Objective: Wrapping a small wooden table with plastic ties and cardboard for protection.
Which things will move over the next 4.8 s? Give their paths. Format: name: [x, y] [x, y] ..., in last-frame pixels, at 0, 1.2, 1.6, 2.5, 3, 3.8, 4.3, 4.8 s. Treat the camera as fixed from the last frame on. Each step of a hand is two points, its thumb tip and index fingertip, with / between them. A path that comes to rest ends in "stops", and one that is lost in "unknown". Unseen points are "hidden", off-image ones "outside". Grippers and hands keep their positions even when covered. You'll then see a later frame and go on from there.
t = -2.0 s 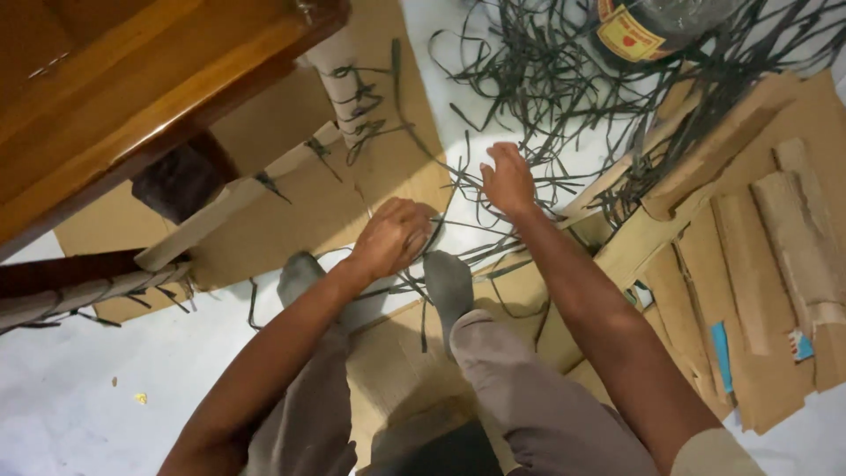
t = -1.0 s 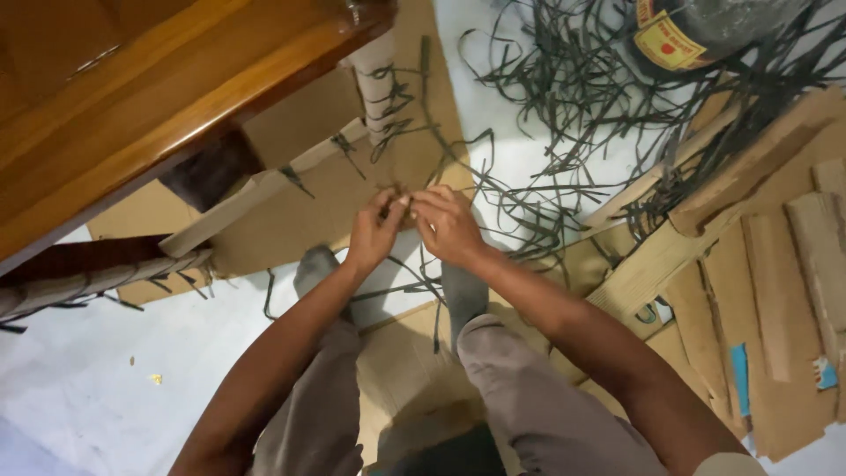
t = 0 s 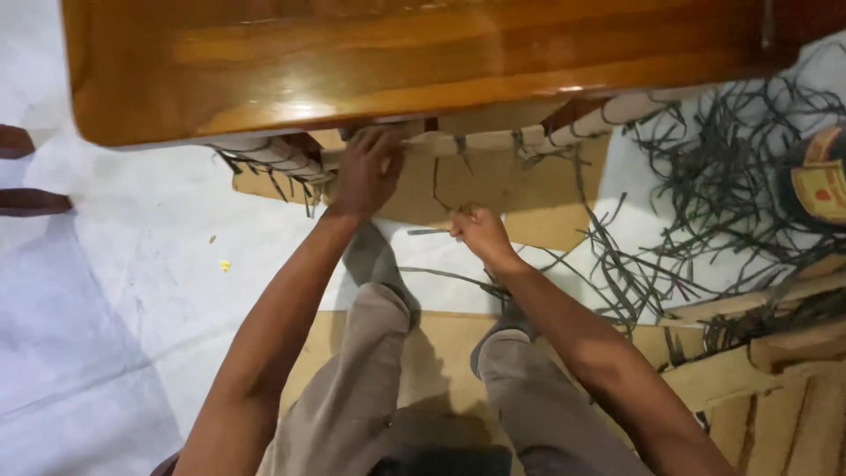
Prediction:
black plastic tie: [443, 202] [435, 196] [440, 197] [423, 157] [422, 139] stops
left hand: [401, 154]/[404, 136] [420, 110]/[413, 92] [417, 121]/[409, 104] [418, 135]/[417, 122] [422, 148]/[423, 136] [416, 138]/[414, 126] [420, 157]/[421, 146] [409, 134]/[406, 126]
right hand: [453, 213]/[452, 219] [432, 161]/[426, 151] [427, 167]/[421, 163] [436, 177]/[426, 165] [422, 159]/[417, 149] [428, 146]/[433, 142] [433, 141]/[431, 145] [434, 140]/[430, 144]

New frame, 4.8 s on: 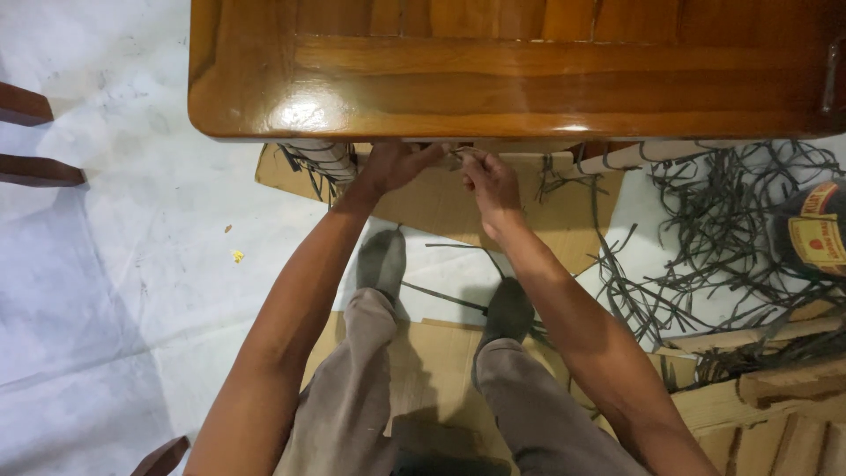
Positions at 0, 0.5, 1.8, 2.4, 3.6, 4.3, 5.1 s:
left hand: [444, 150]/[439, 141] [430, 138]/[426, 119] [433, 154]/[435, 138] [441, 166]/[436, 148] [439, 165]/[437, 154] [439, 167]/[441, 146] [442, 158]/[438, 141]
right hand: [466, 158]/[460, 161] [465, 177]/[466, 176] [460, 168]/[457, 163] [451, 165]/[455, 166] [451, 166]/[452, 156] stops

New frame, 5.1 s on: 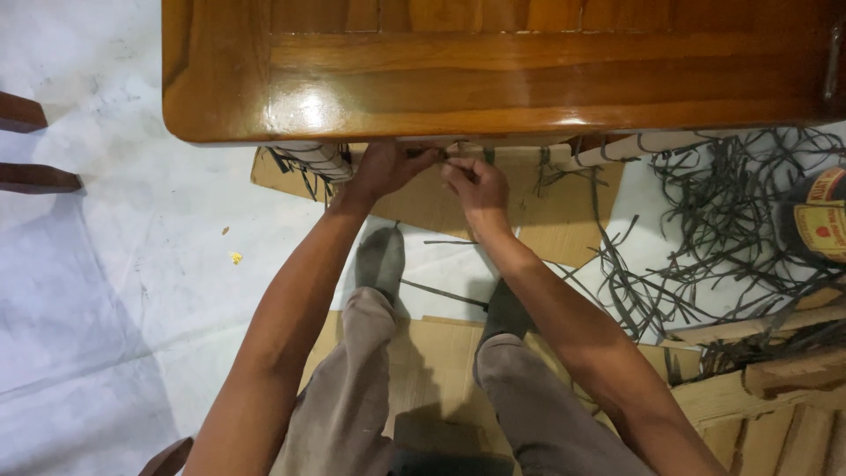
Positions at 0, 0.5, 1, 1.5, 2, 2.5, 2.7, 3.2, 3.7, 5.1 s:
black plastic tie: hidden hidden hidden hidden hidden hidden [673, 183] [655, 168] [576, 207] [458, 232]
left hand: [436, 155]/[432, 137] [434, 151]/[424, 136] [430, 149]/[423, 135] [440, 163]/[427, 129] [532, 231]/[536, 215] [539, 277]/[545, 266] [530, 272]/[536, 263] [526, 268]/[528, 262] [521, 255]/[522, 246] [427, 195]/[429, 175]
right hand: [447, 169]/[447, 166] [455, 183]/[458, 187] [456, 191]/[461, 192] [485, 206]/[486, 202] [578, 215]/[580, 215] [653, 220]/[668, 212] [645, 207]/[664, 190] [645, 198]/[646, 182] [570, 214]/[581, 207] [465, 226]/[456, 231]

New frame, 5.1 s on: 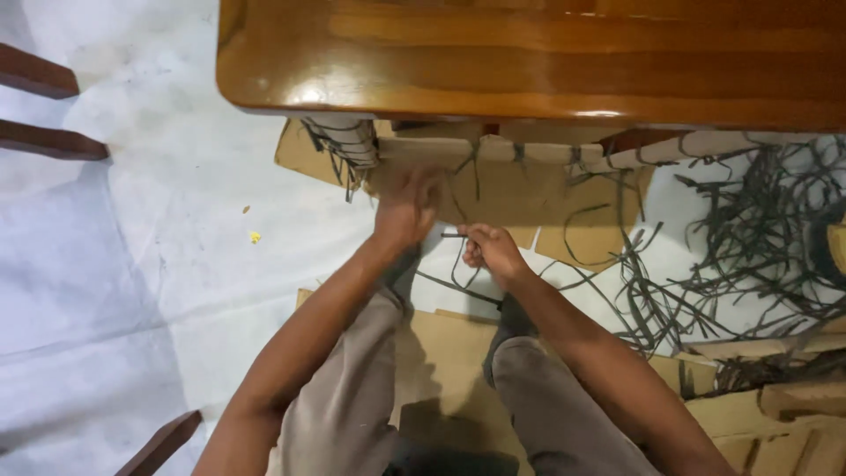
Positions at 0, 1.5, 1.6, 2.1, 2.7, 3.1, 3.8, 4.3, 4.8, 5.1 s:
black plastic tie: [463, 235] [422, 206] [415, 190] [410, 127] [427, 130] [427, 179] [426, 186] [422, 183] [430, 149] [422, 136]
left hand: [434, 195]/[437, 176] [414, 128]/[411, 118] [407, 134]/[407, 125] [396, 133]/[399, 124] [410, 142]/[414, 131] [420, 139]/[415, 132] [421, 151]/[416, 140] [418, 139]/[419, 127] [423, 142]/[422, 133] [421, 147]/[422, 133]
right hand: [470, 230]/[461, 234] [416, 172]/[407, 174] [414, 175]/[406, 176] [417, 124]/[417, 124] [447, 97]/[432, 103] [435, 175]/[430, 178] [420, 175]/[419, 173] [425, 180]/[426, 171] [435, 173]/[431, 163] [427, 152]/[426, 143]

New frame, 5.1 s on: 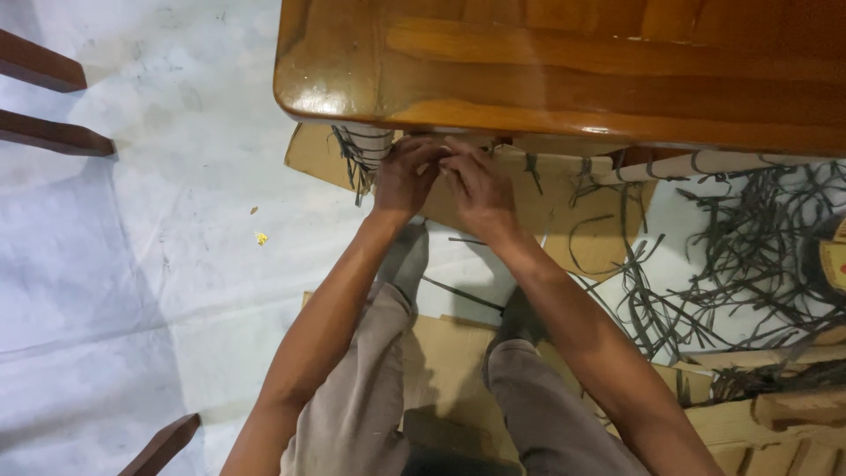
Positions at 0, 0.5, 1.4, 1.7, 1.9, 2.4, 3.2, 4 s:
left hand: [437, 163]/[439, 149] [431, 155]/[432, 147] [433, 164]/[431, 157] [426, 147]/[426, 144] [423, 147]/[422, 137] [419, 142]/[421, 132] [429, 138]/[428, 141] [430, 157]/[437, 138]
right hand: [447, 171]/[446, 163] [450, 153]/[459, 146] [446, 150]/[443, 163] [445, 162]/[444, 164] [447, 173]/[448, 172] [447, 180]/[449, 174] [457, 159]/[452, 160] [444, 156]/[443, 153]

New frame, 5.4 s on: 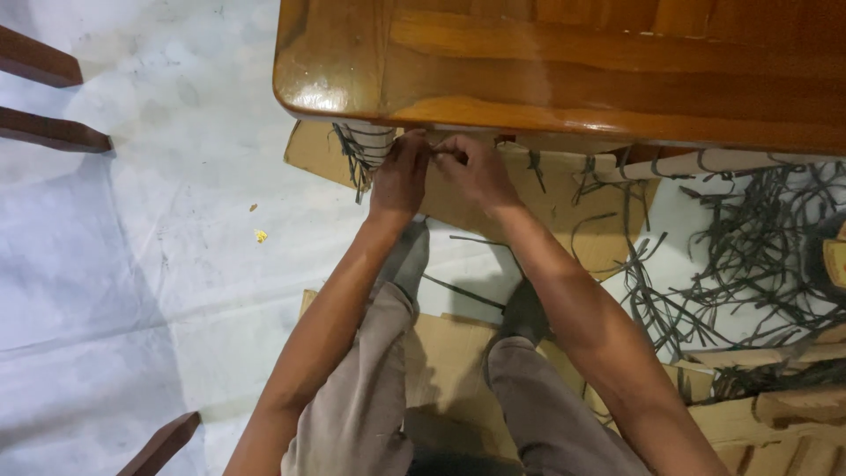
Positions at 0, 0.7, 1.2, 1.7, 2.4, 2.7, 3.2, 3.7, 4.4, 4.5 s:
black plastic tie: [432, 151] [435, 150] [436, 150] [436, 158] [436, 168] [438, 169] [448, 165] stops
left hand: [423, 153]/[425, 140] [425, 156]/[429, 140] [425, 152]/[428, 142] [422, 148]/[421, 140] [421, 146]/[420, 143] [423, 148]/[423, 141] [426, 172]/[431, 133] [392, 205]/[400, 185] [333, 21]/outside outside
right hand: [440, 156]/[439, 153] [441, 153]/[437, 148] [439, 152]/[436, 148] [441, 174]/[446, 176] [438, 193]/[446, 193] [447, 207]/[451, 205] [495, 251]/[501, 252] [586, 296]/[582, 294] outside outside

